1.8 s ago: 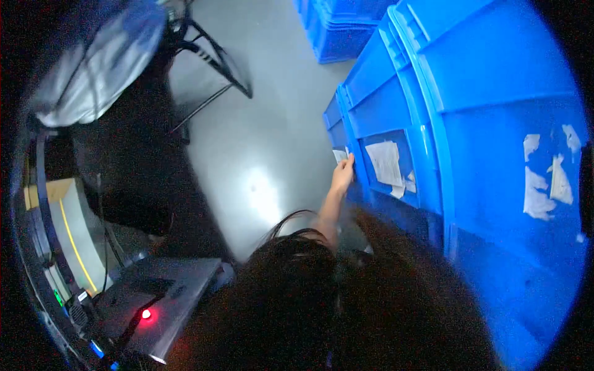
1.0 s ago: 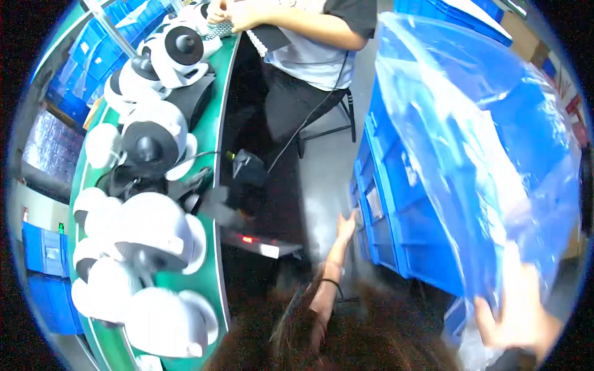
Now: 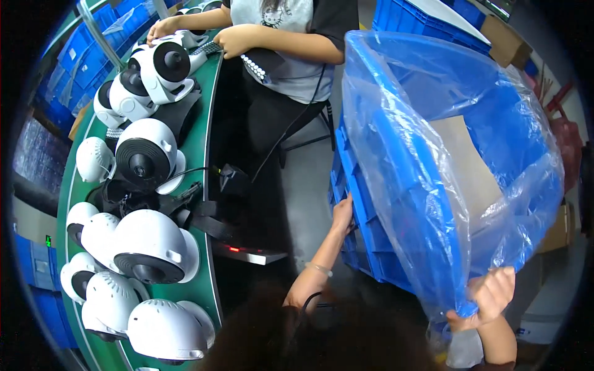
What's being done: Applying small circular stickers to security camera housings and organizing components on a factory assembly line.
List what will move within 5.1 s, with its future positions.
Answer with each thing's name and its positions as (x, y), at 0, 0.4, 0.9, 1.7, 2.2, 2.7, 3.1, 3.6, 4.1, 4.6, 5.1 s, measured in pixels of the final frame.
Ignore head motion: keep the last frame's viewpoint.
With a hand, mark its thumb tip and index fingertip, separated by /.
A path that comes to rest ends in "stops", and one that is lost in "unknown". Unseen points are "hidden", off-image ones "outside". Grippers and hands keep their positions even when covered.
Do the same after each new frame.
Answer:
stack of blue plastic crates with clear liner: (441, 172) (426, 199) (438, 206) (451, 290) (440, 257) (448, 291) outside outside stops
left hand: (347, 191)/(355, 204) (315, 230)/(323, 238) (300, 224)/(300, 227) (326, 290)/(332, 277) (309, 254)/(331, 244) (304, 255)/(301, 243) outside/(164, 367) unknown
right hand: (436, 309)/(468, 296) (362, 366)/(397, 356) outside (331, 361)/(357, 342) (311, 344)/(337, 326) (299, 335)/(326, 316) (306, 319)/(341, 281) outside outside unknown

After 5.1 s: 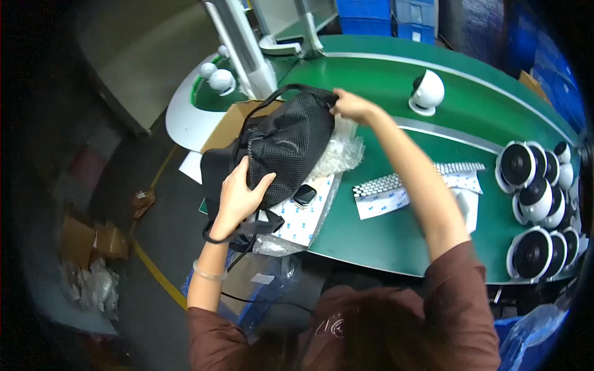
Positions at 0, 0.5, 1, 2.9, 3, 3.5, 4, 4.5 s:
black mesh drawstring bag: (286, 144) (274, 142) (306, 143) stops
black sheet of round stickers: (394, 181) (394, 181) (424, 168) (389, 178) (414, 193) (414, 247) (422, 243) (422, 243)
white 3M backing strip: (394, 199) (394, 199) (439, 190) (394, 229) (402, 246) (417, 270) (380, 219) (380, 219)
white foam ring: (464, 206) (464, 206) (464, 206) (435, 205) (440, 210) (437, 204) (439, 176) (435, 194)
white and black round camera housing: (427, 92) (427, 92) (427, 92) (427, 92) (427, 92) (427, 92) (416, 130) (430, 115)
left hand: (264, 176)/(251, 161) (208, 293)/(211, 273) (394, 206)/(387, 179) (332, 174)/(338, 151) (341, 194)/(347, 176) (406, 236)/(404, 230) (414, 234)/(410, 230) (405, 228)/(401, 226)
right hand: (326, 108)/(324, 89) (472, 191)/(477, 181) (451, 129)/(455, 112) (454, 228)/(454, 210) (472, 212)/(471, 187) (475, 234)/(475, 213) (433, 155)/(436, 105) (437, 123)/(447, 100)

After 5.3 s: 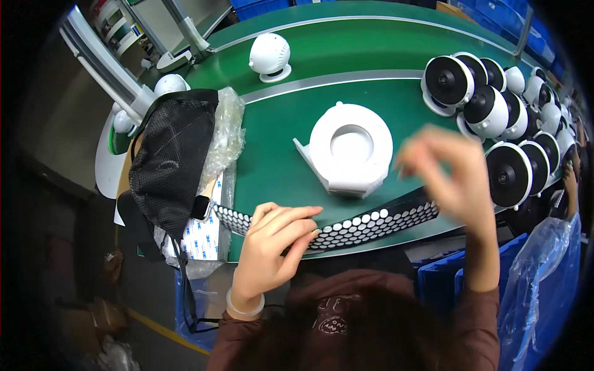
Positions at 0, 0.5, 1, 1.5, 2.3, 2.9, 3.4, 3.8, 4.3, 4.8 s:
black sheet of round stickers: (329, 236) (366, 243) (367, 243) (338, 249) (339, 239) (342, 238) (364, 219) (336, 211) (335, 212) (355, 247)
white and black round camera housing: (350, 148) (350, 148) (350, 148) (350, 148) (350, 148) (350, 148) (364, 144) (367, 148) stops
small black round sticker: hidden hidden hidden hidden hidden (374, 223) (395, 175) (398, 173) (396, 175) (395, 169)
left hand: (311, 233)/(310, 230) (353, 236)/(358, 230) (371, 235)/(380, 222) (347, 248)/(352, 216) (357, 227)/(358, 226) (358, 221)/(359, 220) (356, 210)/(358, 205) (363, 212)/(365, 205) (361, 216)/(364, 208) (363, 239)/(369, 231)
right hand: (402, 158)/(398, 154) (396, 238)/(399, 225) (393, 246)/(392, 237) (369, 247)/(362, 236) (386, 232)/(388, 223) (387, 226)/(388, 217) (407, 169)/(408, 166) (406, 168)/(408, 167) (405, 169)/(412, 163) (400, 233)/(398, 221)

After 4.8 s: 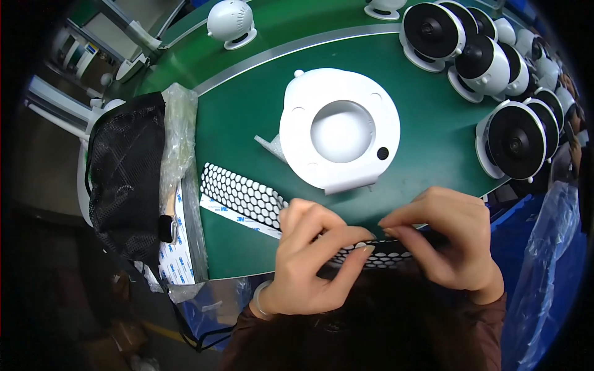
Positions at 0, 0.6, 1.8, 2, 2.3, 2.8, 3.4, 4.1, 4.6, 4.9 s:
black sheet of round stickers: (343, 254) (340, 253) (350, 219) (345, 218) (349, 214) (349, 217) (345, 220) (334, 249) stops
small black round sticker: hidden (376, 230) (416, 111) (382, 99) (383, 105) (395, 113) (388, 109) stops
left hand: (352, 244)/(358, 237) (356, 233)/(361, 230) (332, 213)/(337, 204) (332, 208)/(333, 201) (337, 209)/(336, 200) (338, 208)/(336, 199) (328, 213)/(331, 204) (356, 227)/(361, 223) (357, 220)/(358, 220) (358, 218)/(357, 220)
right hand: (398, 236)/(394, 224) (395, 233)/(400, 224) (429, 115)/(429, 112) (393, 90)/(396, 92) (391, 96)/(396, 95) (398, 104)/(404, 105) (411, 92)/(409, 80) (394, 224)/(399, 216) (394, 220)/(397, 215) (394, 216)/(399, 214)

